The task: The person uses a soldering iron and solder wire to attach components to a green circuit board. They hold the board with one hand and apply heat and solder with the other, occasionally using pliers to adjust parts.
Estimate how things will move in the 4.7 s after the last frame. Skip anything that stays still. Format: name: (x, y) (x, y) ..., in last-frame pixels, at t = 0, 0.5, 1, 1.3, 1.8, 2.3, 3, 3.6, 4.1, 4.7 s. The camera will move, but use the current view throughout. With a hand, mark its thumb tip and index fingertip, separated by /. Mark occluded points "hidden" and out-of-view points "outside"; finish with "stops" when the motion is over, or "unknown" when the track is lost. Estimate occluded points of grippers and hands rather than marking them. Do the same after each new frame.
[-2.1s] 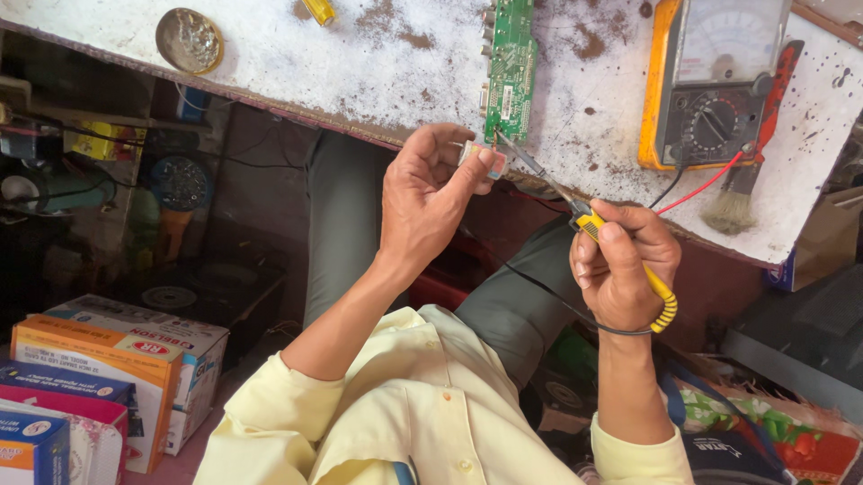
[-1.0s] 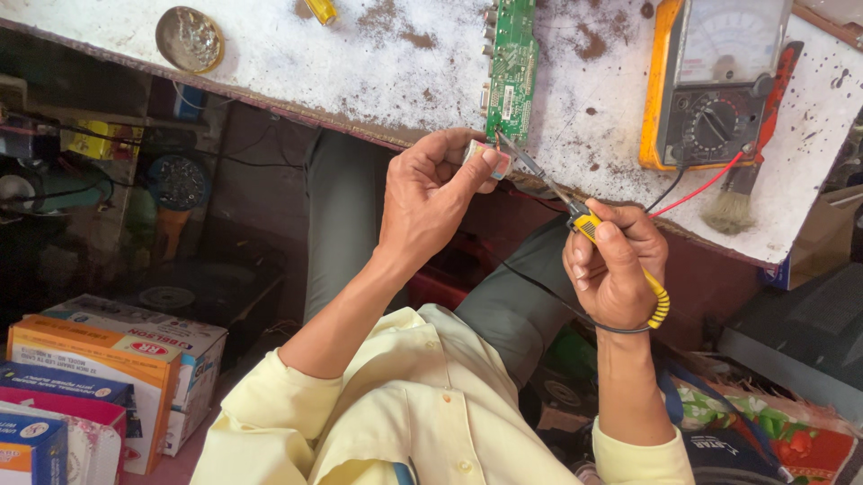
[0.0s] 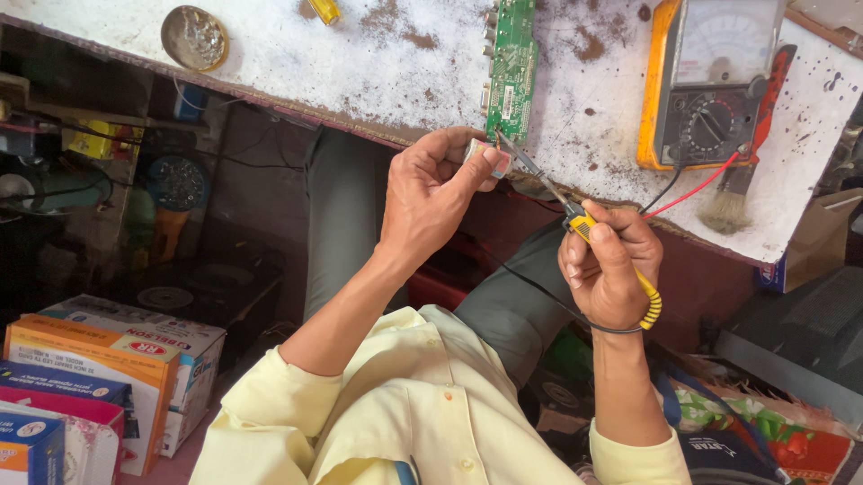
yellow soldering iron: (583, 225) (577, 229) (576, 230) (590, 238) (689, 261) (652, 256) (602, 228) (595, 225) (592, 226) (587, 225)
small solder wire spool: (488, 159) (487, 159) (487, 161) (480, 157) (312, 223) (496, 170) (495, 159) stops
left hand: (489, 150)/(491, 139) (489, 152)/(488, 138) (486, 153)/(486, 139) (481, 156)/(480, 139) (303, 231)/(307, 217) (488, 171)/(490, 144) (490, 154)/(491, 142) stops
right hand: (602, 230)/(590, 212) (593, 234)/(585, 214) (593, 235)/(585, 215) (611, 248)/(605, 223) (720, 290)/(698, 262) (680, 270)/(664, 247) (622, 236)/(609, 215) (614, 230)/(603, 210) stops

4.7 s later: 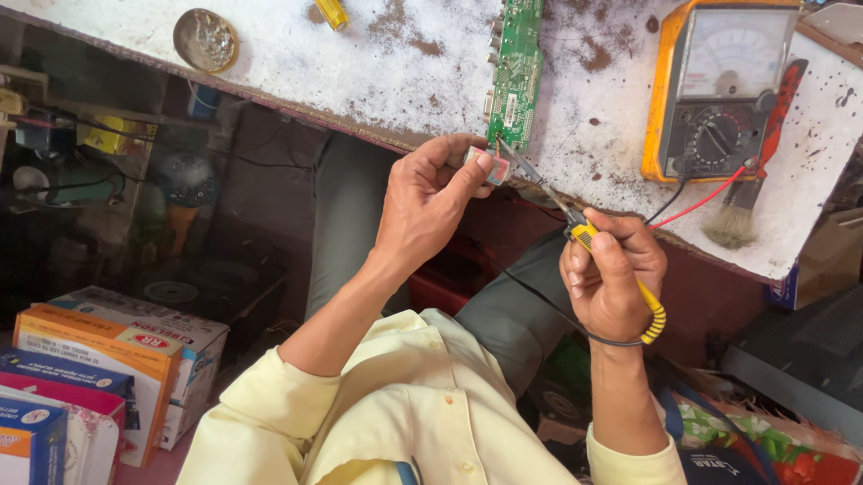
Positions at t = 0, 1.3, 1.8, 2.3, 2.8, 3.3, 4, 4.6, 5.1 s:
yellow soldering iron: (583, 233) (578, 235) (577, 236) (576, 237) (575, 241) (707, 280) (626, 262) (587, 235) (585, 232)
small solder wire spool: (488, 166) (488, 164) (489, 164) (489, 164) (489, 165) (217, 263) (484, 164) stops
left hand: (486, 157)/(489, 144) (487, 155)/(489, 142) (487, 154)/(490, 141) (487, 155)/(490, 142) (484, 157)/(487, 145) (236, 244)/(240, 241) (478, 163)/(480, 139) (482, 156)/(480, 144) (488, 158)/(485, 143)
right hand: (603, 239)/(592, 220) (598, 241)/(588, 223) (597, 241)/(586, 224) (595, 242)/(584, 225) (595, 243)/(586, 227) (744, 298)/(717, 272) (656, 278)/(640, 255) (607, 243)/(597, 223) (603, 237)/(593, 220)

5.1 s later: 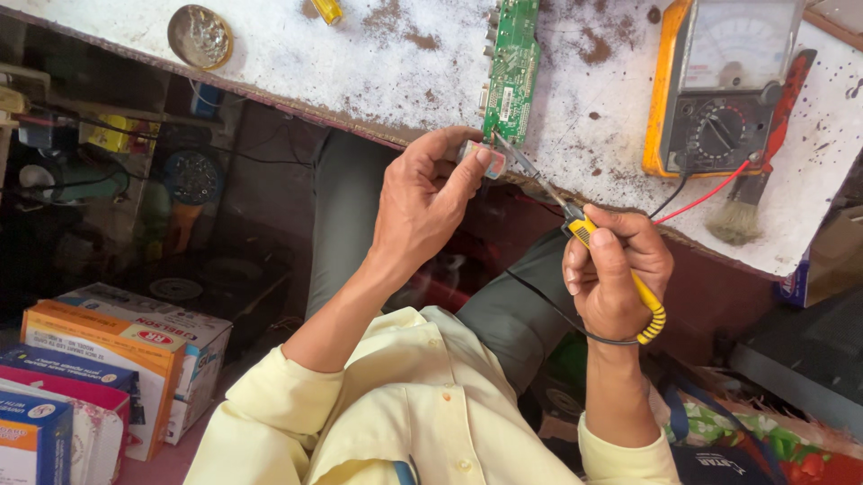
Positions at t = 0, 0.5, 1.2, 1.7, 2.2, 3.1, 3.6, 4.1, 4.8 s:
yellow soldering iron: (583, 229) (580, 231) (578, 231) (574, 231) (572, 235) (655, 263) (630, 260) (564, 256) (555, 242)
small solder wire spool: (483, 159) (484, 160) (486, 158) (485, 156) (486, 156) (299, 209) (465, 119) (467, 104) (466, 100)
left hand: (483, 155)/(481, 140) (485, 150)/(483, 136) (487, 148)/(485, 135) (487, 147)/(486, 135) (487, 147)/(486, 137) (284, 205)/(289, 188) (474, 107)/(481, 89) (479, 93)/(481, 87) (474, 86)/(481, 70)
right hand: (601, 235)/(591, 217) (600, 237)/(590, 221) (596, 235)/(588, 221) (590, 235)/(583, 222) (589, 237)/(580, 225) (693, 288)/(672, 263) (654, 279)/(645, 253) (567, 262)/(573, 239) (554, 243)/(557, 217)

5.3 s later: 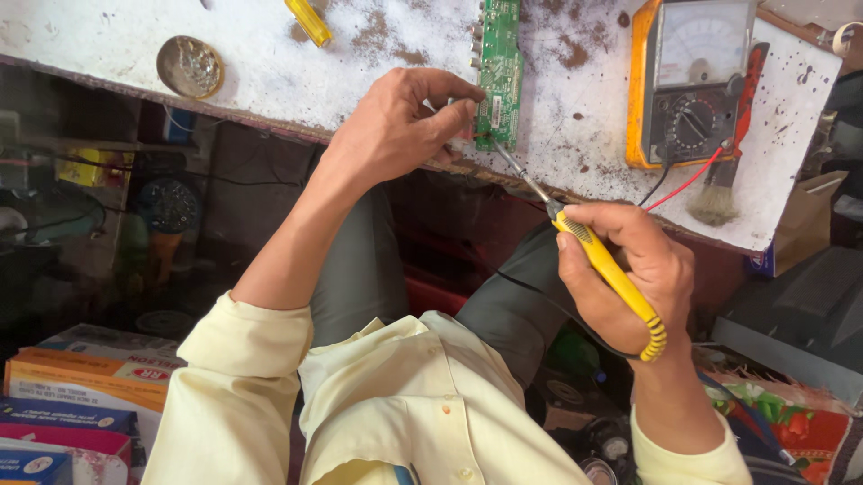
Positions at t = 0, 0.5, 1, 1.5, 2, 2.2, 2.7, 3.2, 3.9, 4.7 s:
yellow soldering iron: (573, 229) (573, 229) (582, 215) stops
right hand: (565, 236)/(578, 211) (566, 243)/(575, 216) (581, 228)/(584, 201) (579, 225)/(586, 198) (578, 229)/(581, 202) (578, 227)/(583, 202) (580, 224)/(582, 198) stops

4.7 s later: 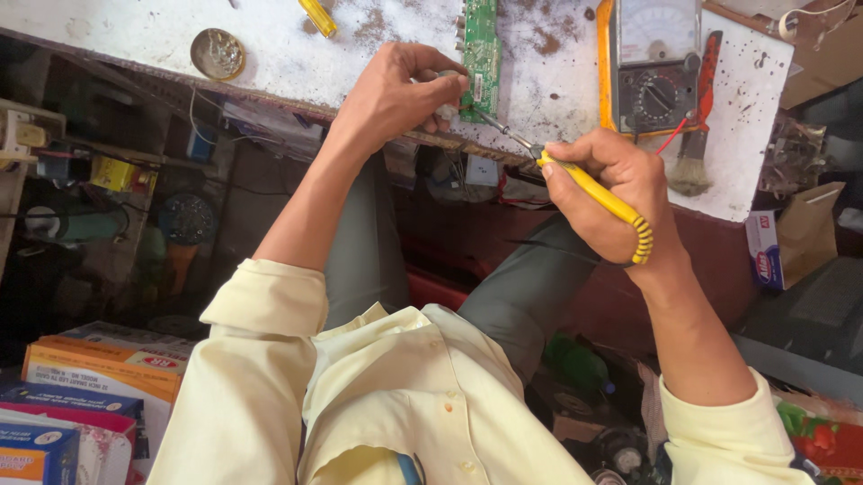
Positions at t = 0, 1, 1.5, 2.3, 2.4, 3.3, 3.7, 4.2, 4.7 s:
yellow soldering iron: (556, 164) (664, 242) (610, 217) (587, 207) (590, 205) (554, 196) (544, 187) (533, 184) (529, 183)
small solder wire spool: (449, 88) (410, 122) (391, 138) (463, 135) (462, 134) (449, 92) stops
left hand: (461, 81)/(463, 77) (260, 245)/(261, 232) (389, 134)/(386, 113) (467, 130)/(455, 133) (467, 125)/(458, 116) (460, 79)/(460, 79) stops
right hand: (552, 173)/(551, 161) (683, 249)/(676, 231) (626, 232)/(627, 221) (602, 219)/(601, 206) (605, 215)/(602, 204) (558, 202)/(560, 183) (545, 189)/(549, 173) (535, 188)/(535, 169) (529, 187)/(531, 168)

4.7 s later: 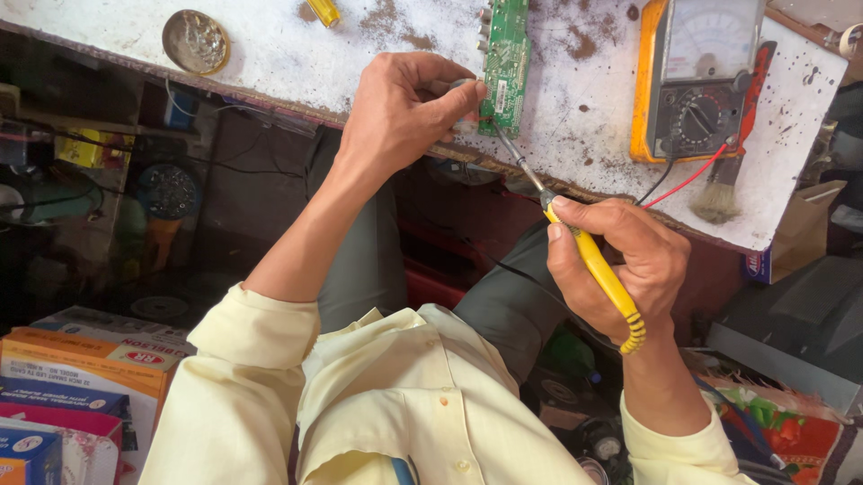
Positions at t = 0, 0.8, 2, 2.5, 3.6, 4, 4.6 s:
yellow soldering iron: (560, 218) (565, 207) (575, 196) stops
left hand: (479, 85)/(476, 87) (480, 88)/(488, 71) (484, 87)/(488, 79) stops
right hand: (559, 222)/(564, 202) (562, 215)/(568, 195) (568, 211)/(579, 182) stops

